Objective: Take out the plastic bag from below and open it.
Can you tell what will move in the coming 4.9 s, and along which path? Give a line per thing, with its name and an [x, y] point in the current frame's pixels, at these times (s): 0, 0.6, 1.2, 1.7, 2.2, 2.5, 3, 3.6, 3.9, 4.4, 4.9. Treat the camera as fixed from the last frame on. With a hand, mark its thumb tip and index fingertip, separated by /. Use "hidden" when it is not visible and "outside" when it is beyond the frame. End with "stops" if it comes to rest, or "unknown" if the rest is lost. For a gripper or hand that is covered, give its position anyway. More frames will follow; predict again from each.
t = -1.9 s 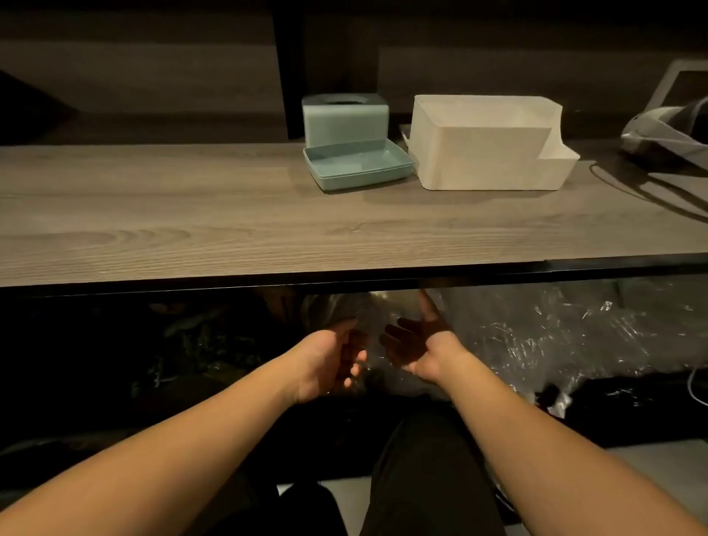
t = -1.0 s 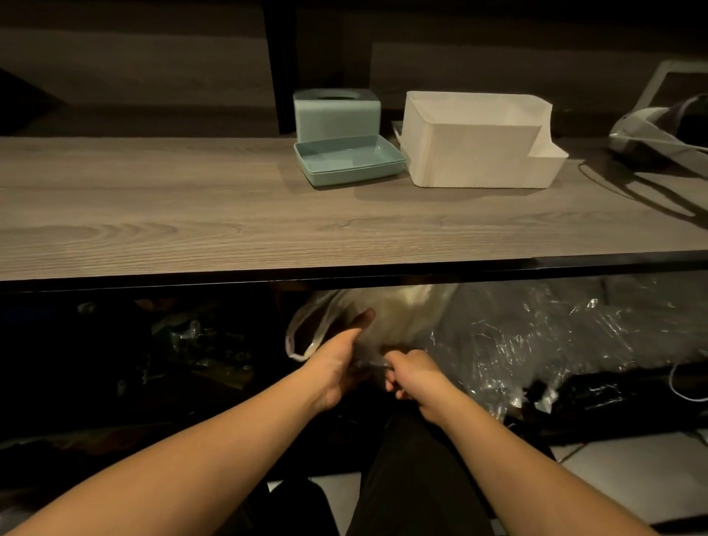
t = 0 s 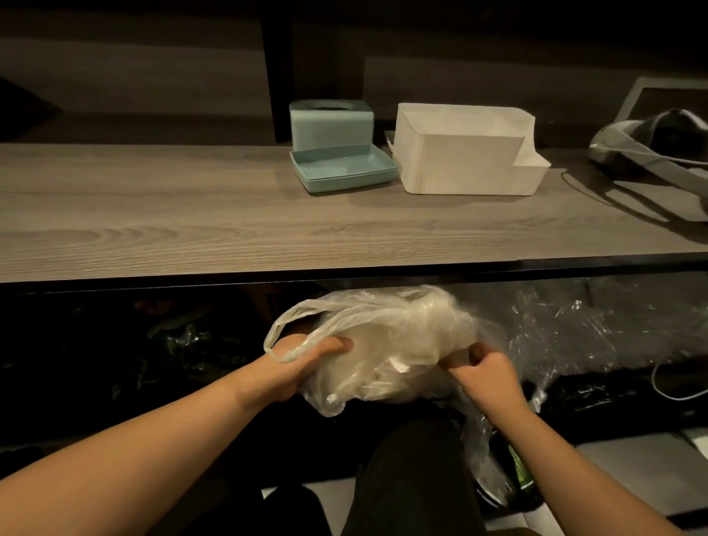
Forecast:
translucent plastic bag of tissues: [385, 346] [392, 364] [362, 357] [287, 268] [176, 103] [114, 70] [135, 141] [167, 128] [185, 140] [176, 149] [148, 140]
shallow teal tray: [344, 169] [344, 169] [344, 169] [344, 169] [344, 169] [344, 169] [344, 169] [344, 169] [347, 158] [340, 151] [326, 142]
left hand: [343, 340]/[348, 343] [362, 364]/[362, 351] [332, 338]/[352, 331] unknown
right hand: [438, 357]/[450, 356] [429, 385]/[457, 316] [415, 312]/[412, 269] [336, 179]/[327, 164] [237, 55]/[251, 36] [167, 28]/[162, 18] [222, 156]/[202, 117] [290, 150]/[286, 133] [294, 150]/[298, 169] [281, 125]/[287, 142] [168, 144]/[164, 131]

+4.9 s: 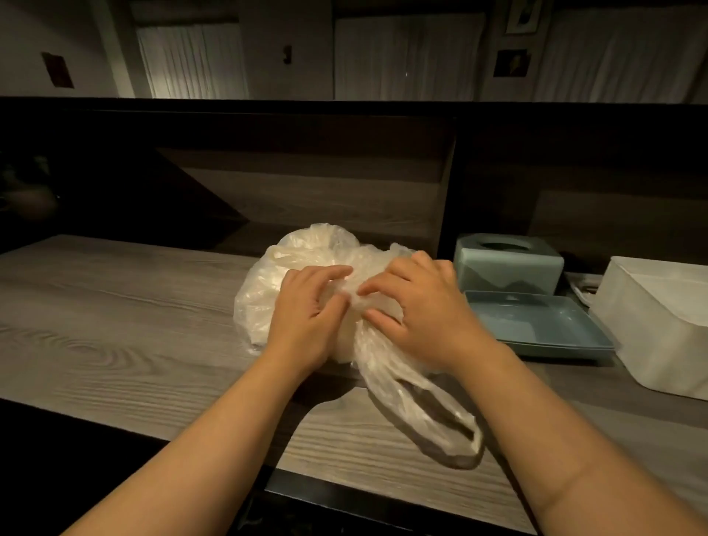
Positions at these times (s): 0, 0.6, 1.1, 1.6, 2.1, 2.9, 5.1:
translucent plastic bag of tissues: [337, 293] [356, 306] [361, 301] [356, 304] [357, 300] [334, 278] [307, 323]
left hand: [346, 284]/[352, 266] [276, 256]/[277, 257] [311, 265]/[302, 239] [312, 260]/[287, 245] [316, 285]/[322, 257] [262, 166]/[262, 178] [275, 253]/[254, 265]
right hand: [360, 304]/[355, 286] [446, 251]/[449, 271] [422, 255]/[432, 220] [435, 243]/[434, 254] [431, 244]/[447, 237] [358, 365]/[376, 376] [357, 302]/[369, 251]

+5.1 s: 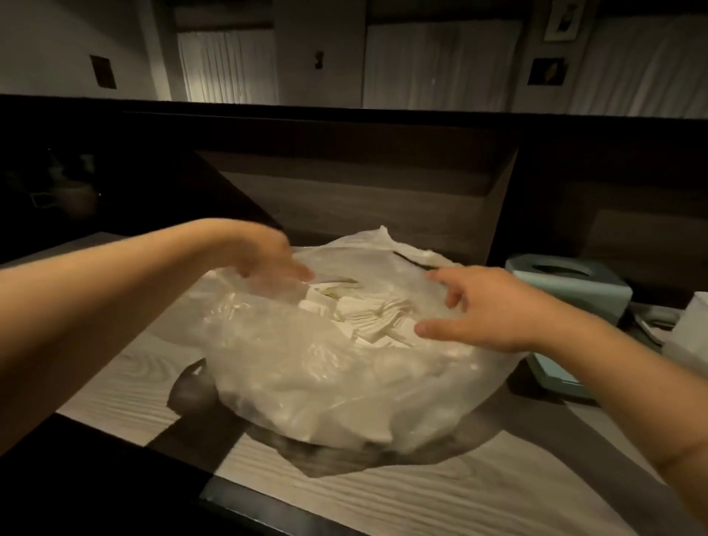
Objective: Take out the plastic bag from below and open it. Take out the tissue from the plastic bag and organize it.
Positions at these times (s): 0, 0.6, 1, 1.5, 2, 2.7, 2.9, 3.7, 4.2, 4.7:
translucent plastic bag of tissues: [354, 348] [327, 349] [331, 316] [363, 344] [379, 351] [366, 369] [371, 359] [377, 356] stops
folded white tissue: hidden hidden hidden hidden hidden hidden hidden [386, 307] [396, 310] [430, 333]
left hand: [320, 269]/[296, 279] [348, 410]/[331, 284] [354, 324]/[354, 296] [297, 384]/[325, 324] [399, 382]/[351, 331] [334, 392]/[288, 296] [357, 393]/[296, 303] [363, 256]/[369, 256] [372, 257]/[381, 252] [392, 246]/[402, 266]
right hand: [410, 330]/[419, 272] [426, 284]/[413, 271] [354, 336]/[347, 337] [419, 407]/[423, 421] [377, 331]/[410, 297] [392, 374]/[424, 384] [413, 337]/[429, 317] [378, 330]/[389, 322] [406, 315]/[409, 331] [473, 305]/[469, 323]

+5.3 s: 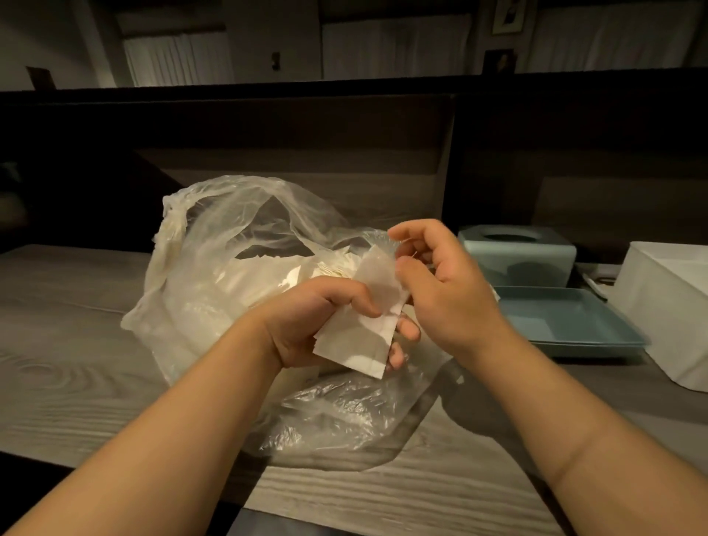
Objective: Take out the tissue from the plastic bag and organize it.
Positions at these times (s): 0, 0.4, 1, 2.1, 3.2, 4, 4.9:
folded white tissue: [363, 317] [360, 305] [363, 307] [366, 306] [309, 254] [311, 255] [319, 258]
left hand: [384, 317]/[420, 330] [380, 311]/[417, 306] [392, 303]/[425, 298] [392, 308]/[422, 306] [317, 229]/[349, 223] [322, 233]/[354, 225] [334, 238]/[366, 235]
right hand: [399, 254]/[388, 237] [378, 259]/[371, 250] [384, 256]/[381, 257] [382, 252]/[372, 257] [386, 333]/[421, 344] [383, 285]/[376, 285] [435, 255]/[426, 266]

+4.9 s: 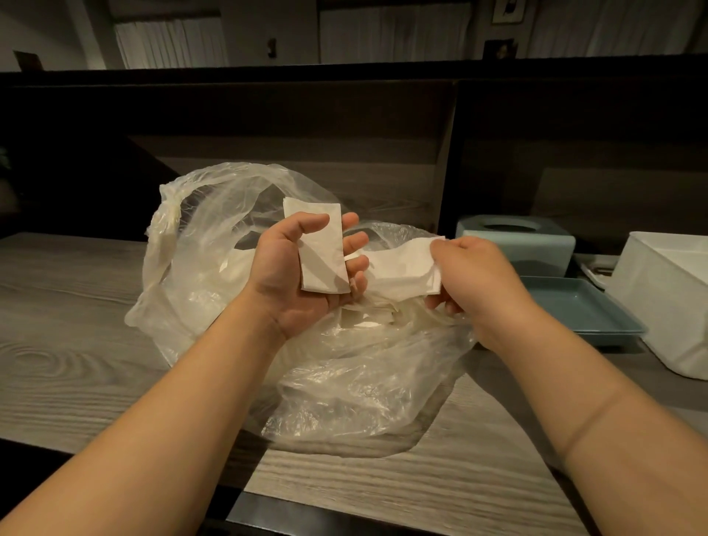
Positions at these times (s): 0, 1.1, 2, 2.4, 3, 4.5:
folded white tissue: [319, 245] [364, 241] [348, 228] [353, 228] [354, 229] hidden
folded white tissue: [400, 270] [372, 288] [344, 279] [348, 280] [345, 280] [364, 291]
left hand: [334, 225]/[366, 222] [378, 256]/[411, 281] [357, 217]/[399, 251] [361, 225]/[391, 265] [360, 229]/[393, 264] [405, 279]/[425, 286]
right hand: [436, 243]/[426, 254] [399, 267]/[401, 280] [337, 307]/[346, 260] [355, 280]/[351, 266] [368, 277]/[349, 255] [394, 230]/[381, 212]

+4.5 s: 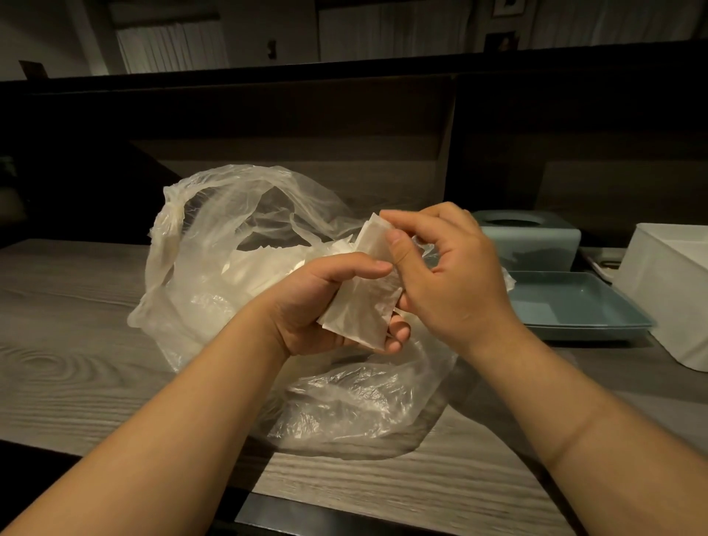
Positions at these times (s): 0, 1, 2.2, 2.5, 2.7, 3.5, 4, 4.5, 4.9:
folded white tissue: [365, 290] [364, 298] [365, 275] [353, 256] [353, 259] [367, 282] [368, 285] [369, 288] [376, 283]
left hand: [406, 277]/[427, 283] [397, 296]/[418, 303] [373, 211]/[427, 271] [341, 194]/[408, 244] [342, 197]/[403, 246] [372, 213]/[436, 267] [375, 215]/[438, 277] [383, 222]/[432, 288] [375, 221]/[432, 284]
right hand: [394, 227]/[381, 210] [387, 238]/[383, 237] [398, 225]/[403, 217] [337, 302]/[347, 280] [351, 279]/[350, 279] [391, 231]/[391, 236] [394, 227]/[395, 231] [381, 234]/[379, 220] [402, 225]/[401, 224]

